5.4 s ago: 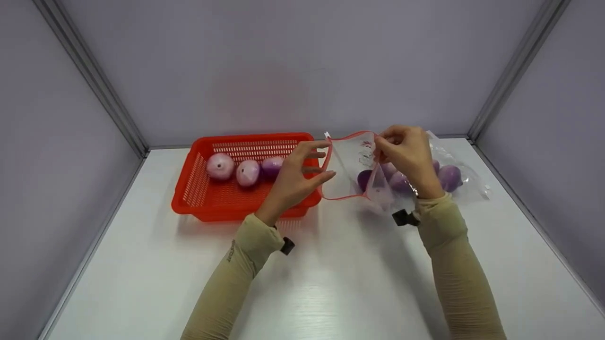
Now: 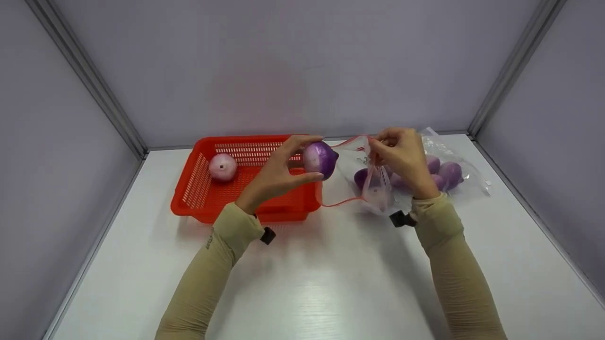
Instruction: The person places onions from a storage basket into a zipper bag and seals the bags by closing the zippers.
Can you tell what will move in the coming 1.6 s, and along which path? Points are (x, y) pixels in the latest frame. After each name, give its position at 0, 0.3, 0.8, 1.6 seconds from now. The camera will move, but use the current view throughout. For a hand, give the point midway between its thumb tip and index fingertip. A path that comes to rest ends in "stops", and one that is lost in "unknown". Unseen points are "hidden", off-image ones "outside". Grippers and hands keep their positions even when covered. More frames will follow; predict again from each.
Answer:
purple onion: (320, 160) (327, 163) (330, 168) (365, 182)
left hand: (323, 157) (331, 161) (337, 166) (323, 165)

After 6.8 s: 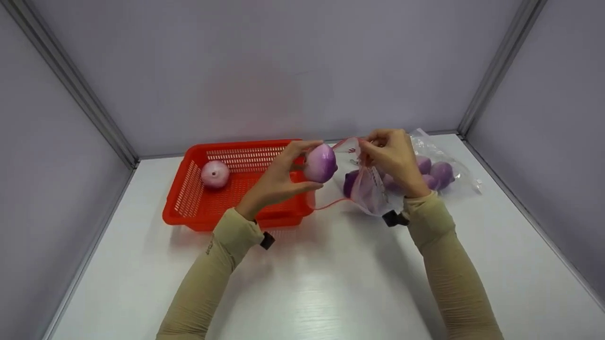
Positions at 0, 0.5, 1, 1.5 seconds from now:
purple onion: (320, 163) (325, 175) (329, 181) hidden
left hand: (323, 164) (330, 176) (330, 180) (326, 179)

